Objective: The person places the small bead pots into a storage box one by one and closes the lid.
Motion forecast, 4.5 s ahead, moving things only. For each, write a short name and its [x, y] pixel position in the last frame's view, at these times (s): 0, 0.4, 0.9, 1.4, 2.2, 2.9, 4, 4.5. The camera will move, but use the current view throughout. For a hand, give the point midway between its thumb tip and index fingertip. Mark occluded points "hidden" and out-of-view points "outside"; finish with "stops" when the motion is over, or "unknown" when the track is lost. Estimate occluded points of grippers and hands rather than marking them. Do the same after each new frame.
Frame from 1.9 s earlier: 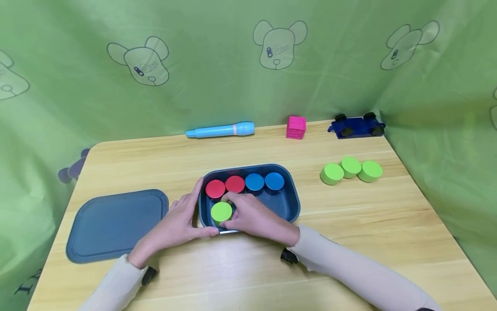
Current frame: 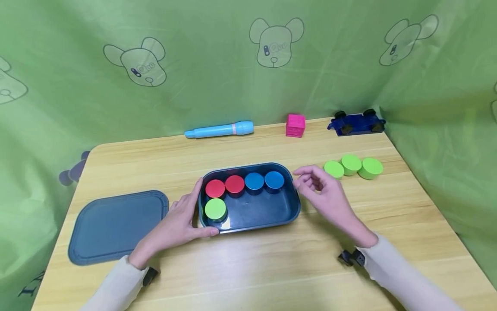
green round bead pot: [371, 168] [371, 168] [371, 168] [372, 167] [381, 167] [342, 163] [260, 196] [243, 206]
right hand: [307, 178] [348, 168] [389, 161] [380, 166] [389, 165] [350, 162] [270, 195] [255, 205]

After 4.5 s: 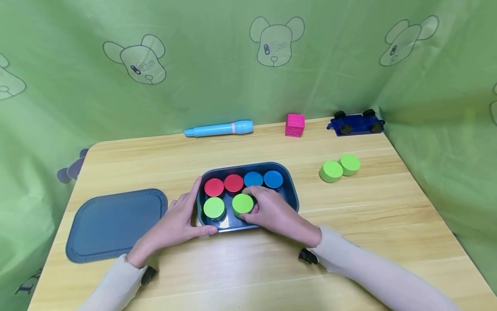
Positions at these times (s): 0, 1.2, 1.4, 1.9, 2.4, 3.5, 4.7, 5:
right hand: [254, 204] [256, 201] [261, 198] [284, 193] [320, 175] [363, 160] [361, 164] [365, 161]

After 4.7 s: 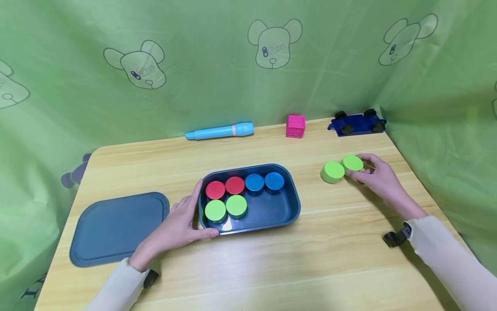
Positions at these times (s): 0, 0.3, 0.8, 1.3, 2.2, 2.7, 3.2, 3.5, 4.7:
green round bead pot: [353, 164] [356, 162] [362, 159] [356, 157] [321, 166] [286, 181] [265, 200] [259, 203] [257, 203]
right hand: [362, 164] [366, 161] [372, 158] [366, 157] [332, 168] [297, 183] [277, 200] [272, 203] [277, 198]

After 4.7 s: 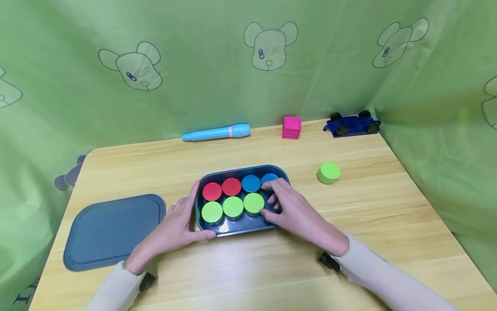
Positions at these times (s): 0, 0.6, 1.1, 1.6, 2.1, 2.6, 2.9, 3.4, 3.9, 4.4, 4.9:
green round bead pot: [328, 173] [328, 173] [328, 173] [330, 172] [329, 173] [321, 177] [315, 180] [301, 185] [282, 195] [276, 202] [275, 201]
right hand: [274, 199] [303, 180] [333, 165] [341, 168] [338, 172] [332, 176] [327, 179] [311, 185] [292, 195] [287, 202] [289, 204]

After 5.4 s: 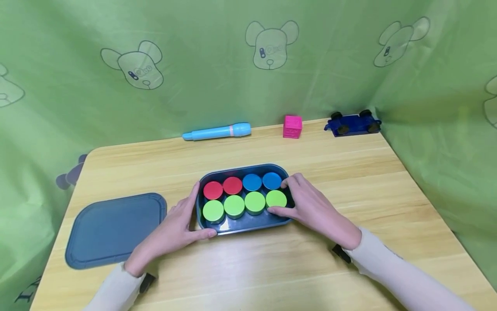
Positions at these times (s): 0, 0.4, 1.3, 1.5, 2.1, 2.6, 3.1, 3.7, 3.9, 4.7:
dark blue box lid: [116, 230] [116, 230] [116, 230] [116, 230] [116, 230] [114, 231] [118, 226] [128, 210] [134, 202] [197, 178]
left hand: [220, 204] [207, 208] [110, 218] [98, 224] [93, 230] [88, 232] [82, 226] [92, 214] [98, 207] [160, 178]

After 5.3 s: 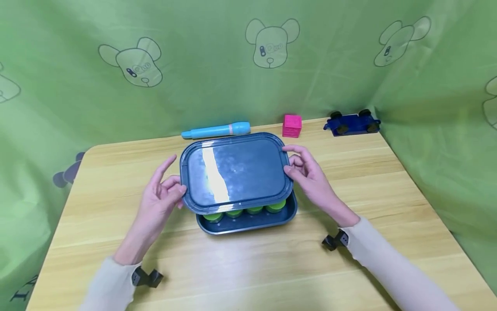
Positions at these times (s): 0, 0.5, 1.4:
dark blue box lid: [236, 173] [245, 165] [245, 194]
left hand: [195, 174] [203, 180] [215, 192]
right hand: [295, 157] [309, 166] [295, 175]

